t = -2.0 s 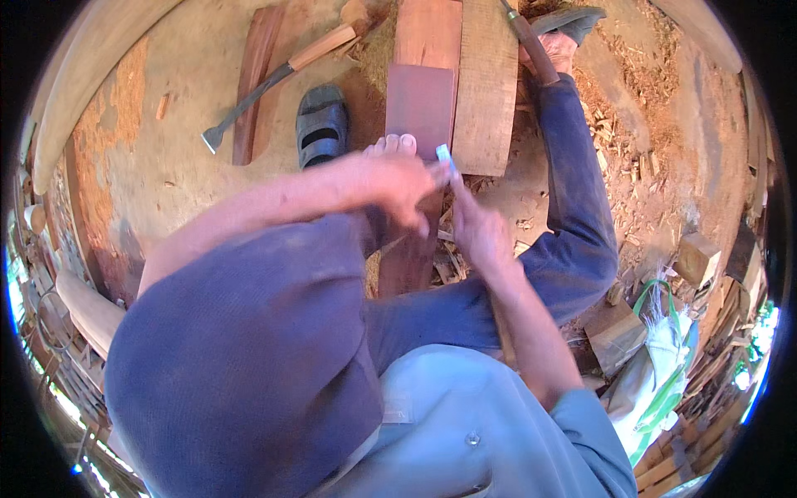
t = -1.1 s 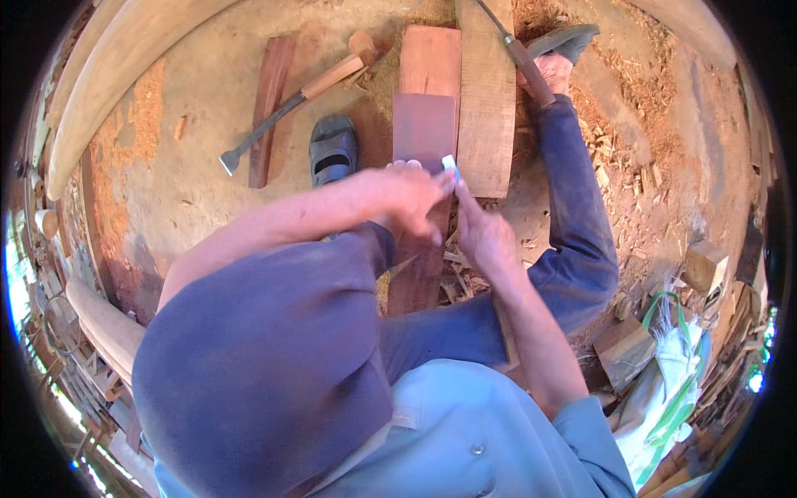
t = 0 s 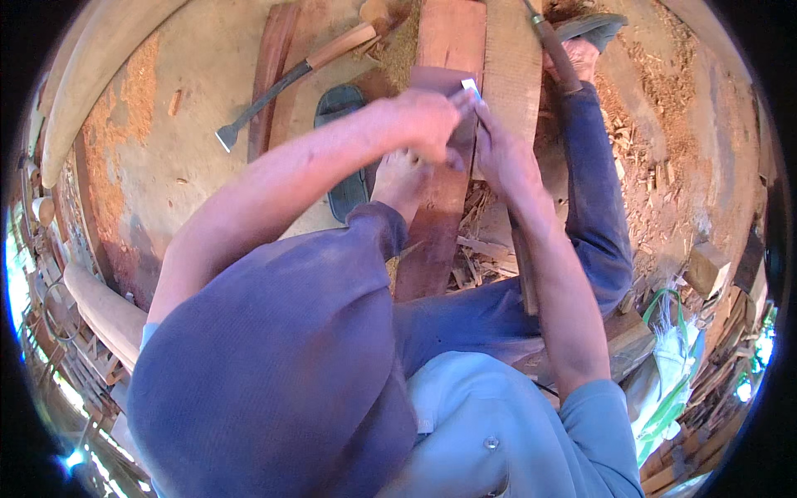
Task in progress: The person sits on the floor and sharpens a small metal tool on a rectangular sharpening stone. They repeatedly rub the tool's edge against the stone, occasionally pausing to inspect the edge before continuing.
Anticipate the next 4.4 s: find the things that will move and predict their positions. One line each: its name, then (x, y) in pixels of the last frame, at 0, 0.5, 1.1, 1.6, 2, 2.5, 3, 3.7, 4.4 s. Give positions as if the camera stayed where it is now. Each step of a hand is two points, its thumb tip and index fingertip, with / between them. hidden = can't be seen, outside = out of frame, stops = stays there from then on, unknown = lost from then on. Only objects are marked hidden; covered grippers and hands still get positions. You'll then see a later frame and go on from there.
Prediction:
narrow steel chisel with wooden handle: (504, 195) (509, 192) (499, 231) (496, 246) (497, 246) (494, 253) (498, 231) (525, 192) (513, 178)
left hand: (453, 169)/(466, 99) (457, 159)/(464, 88) (446, 207)/(461, 138) (444, 218)/(465, 143) (440, 217)/(464, 148) (441, 218)/(458, 148) (444, 214)/(464, 142) (461, 192)/(473, 153) (516, 167)/(533, 156)
right hand: (478, 135)/(477, 108) (480, 124)/(477, 95) (473, 172)/(471, 143) (476, 180)/(474, 147) (474, 188)/(472, 158) (471, 203)/(472, 167) (471, 179)/(471, 149) (522, 149)/(497, 141) (508, 180)/(478, 167)

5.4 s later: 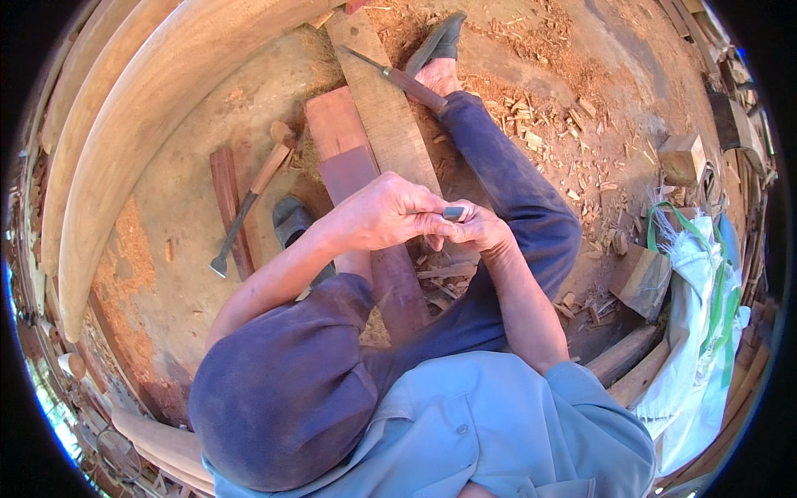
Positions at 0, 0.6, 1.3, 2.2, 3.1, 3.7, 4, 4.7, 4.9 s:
narrow steel chisel with wooden handle: (458, 224) (456, 220) (448, 219) (424, 224) (404, 218) (427, 241) (435, 256) (426, 262) (428, 265)
left hand: (446, 227)/(456, 218) (448, 223)/(449, 215) (442, 220)/(440, 212) (427, 201)/(443, 203) (383, 161)/(398, 162) (379, 199)/(384, 206) (385, 233)/(386, 205) (383, 240)/(381, 196) (384, 256)/(383, 208)
right hand: (450, 236)/(435, 233) (452, 227)/(433, 225) (445, 228)/(426, 231) (434, 229)/(404, 200) (400, 199)/(390, 201) (405, 223)/(393, 197) (405, 237)/(398, 210) (403, 236)/(401, 212) (407, 245)/(405, 222)

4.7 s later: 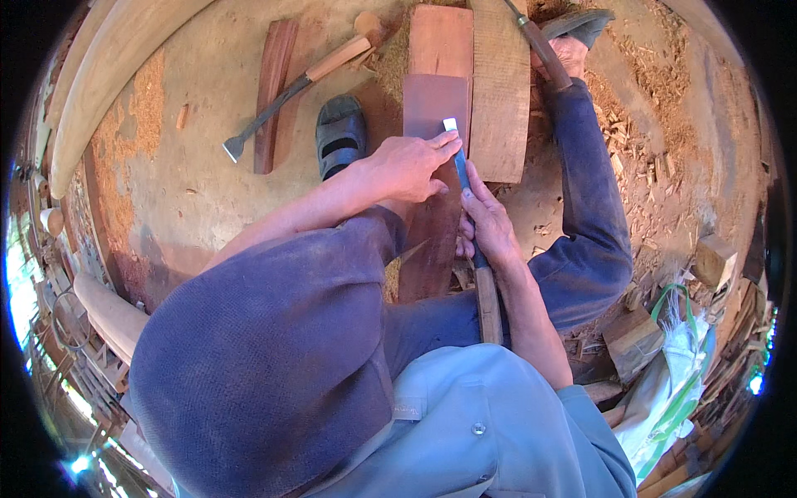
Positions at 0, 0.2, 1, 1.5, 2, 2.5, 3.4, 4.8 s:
narrow steel chisel with wooden handle: (474, 233) (475, 237) (491, 199) (488, 211) (486, 240) (478, 238) (469, 205) (481, 203)
left hand: (439, 189)/(456, 141) (432, 206)/(453, 155) (448, 166)/(461, 106) (442, 183)/(459, 118) (436, 221)/(458, 152) (432, 219)/(454, 148) outside (440, 166)/(452, 110)
right hand: (465, 195)/(468, 168) (465, 206)/(467, 180) (473, 154)/(475, 128) (473, 170)/(475, 142) (470, 198)/(471, 170) (465, 204)/(465, 177) (458, 162)/(456, 134) (464, 159)/(466, 132)

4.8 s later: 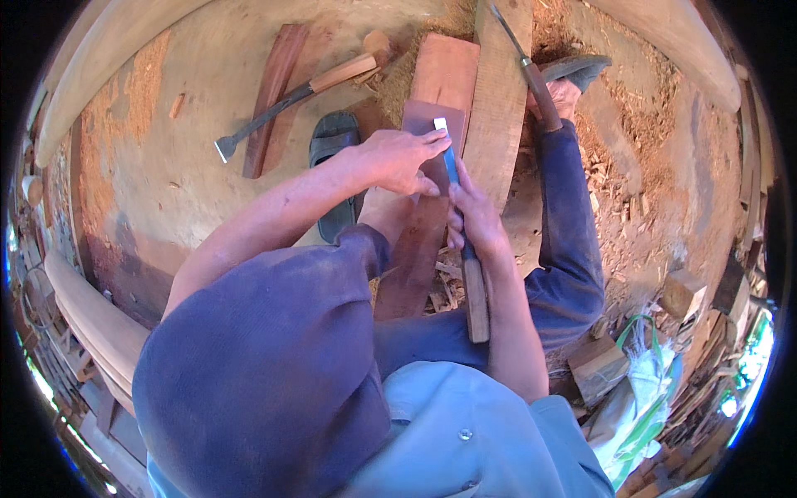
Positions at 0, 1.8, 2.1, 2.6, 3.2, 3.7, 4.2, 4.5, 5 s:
narrow steel chisel with wooden handle: (464, 229) (453, 264) (463, 226) (461, 271) (477, 239) (478, 233) (476, 238) (474, 240) (464, 251)
left hand: (429, 191)/(447, 138) (426, 234)/(438, 165) (431, 194)/(445, 127) (414, 242)/(440, 177) (437, 212)/(451, 145) (440, 204)/(455, 136) (439, 214)/(454, 146) (437, 219)/(454, 152) (425, 230)/(449, 164)
right hand: (454, 186)/(457, 161) (451, 222)/(449, 199) (450, 180)/(462, 152) (438, 234)/(448, 200) (453, 190)/(458, 159) (455, 188)/(455, 164) (475, 279)/(487, 243) (475, 276)/(483, 240) (464, 286)/(472, 252)

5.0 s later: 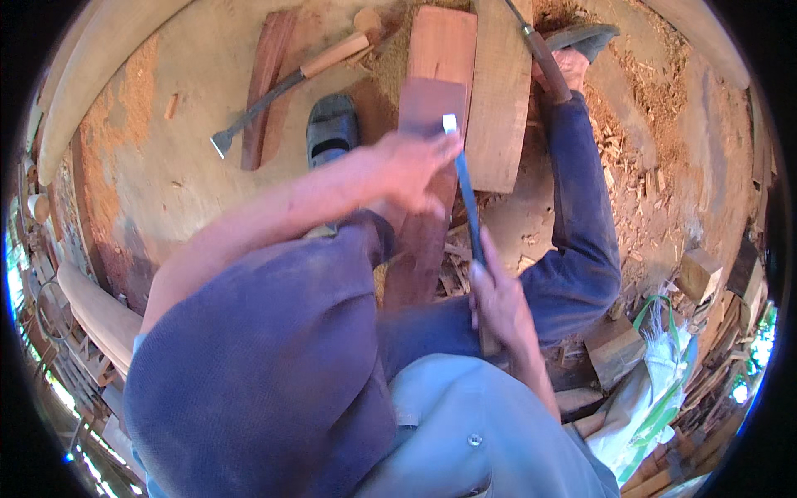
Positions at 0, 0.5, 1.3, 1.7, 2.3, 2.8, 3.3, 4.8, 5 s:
narrow steel chisel with wooden handle: (474, 234) (483, 208) (479, 235) (478, 249) (487, 203) (484, 211) (472, 237) (477, 242) (478, 216)
left hand: (432, 213)/(456, 141) (449, 183)/(462, 106) (439, 209)/(464, 135) (436, 229)/(459, 151) (452, 176)/(463, 101) (449, 180)/(462, 109) (435, 212)/(451, 138) (441, 216)/(468, 143) (440, 189)/(456, 120)
right hand: (475, 271)/(483, 234) (483, 234)/(491, 198) (476, 268)/(487, 229) (475, 280)/(486, 241) (482, 229)/(492, 193) (478, 242)/(490, 205) (470, 271)/(482, 232) (472, 274)/(486, 237) (475, 242)/(485, 203)

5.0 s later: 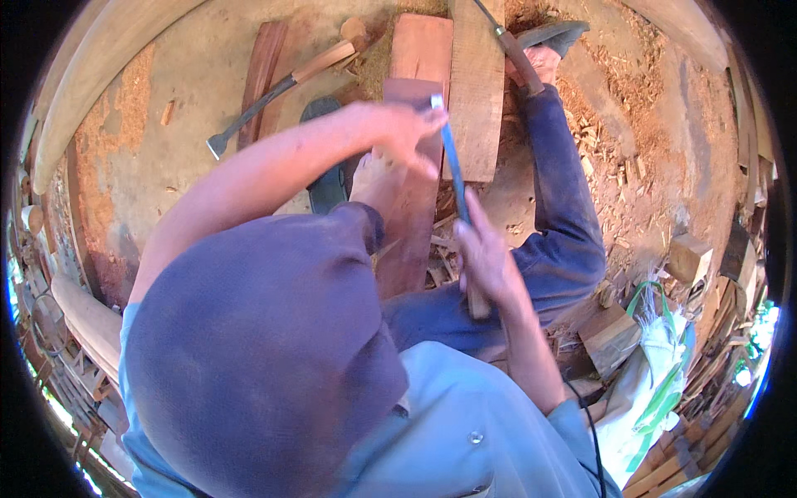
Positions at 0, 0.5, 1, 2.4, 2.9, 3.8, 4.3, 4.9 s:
narrow steel chisel with wooden handle: (462, 205) (462, 248) (456, 251) (459, 187) (467, 185) (465, 202) (467, 230) (463, 182)
left hand: (425, 181)/(439, 118) (414, 229)/(441, 162) (414, 227)/(437, 156) (425, 167)/(425, 99) (437, 163)/(428, 100) (431, 182)/(427, 116) (420, 221)/(429, 146) (430, 162)/(416, 95)
right hand: (460, 227)/(469, 192) (461, 284)/(470, 249) (457, 276)/(466, 241) (461, 216)/(466, 183) (464, 208)/(469, 178) (466, 227)/(473, 189) (473, 264)/(475, 228) (464, 210)/(467, 176)

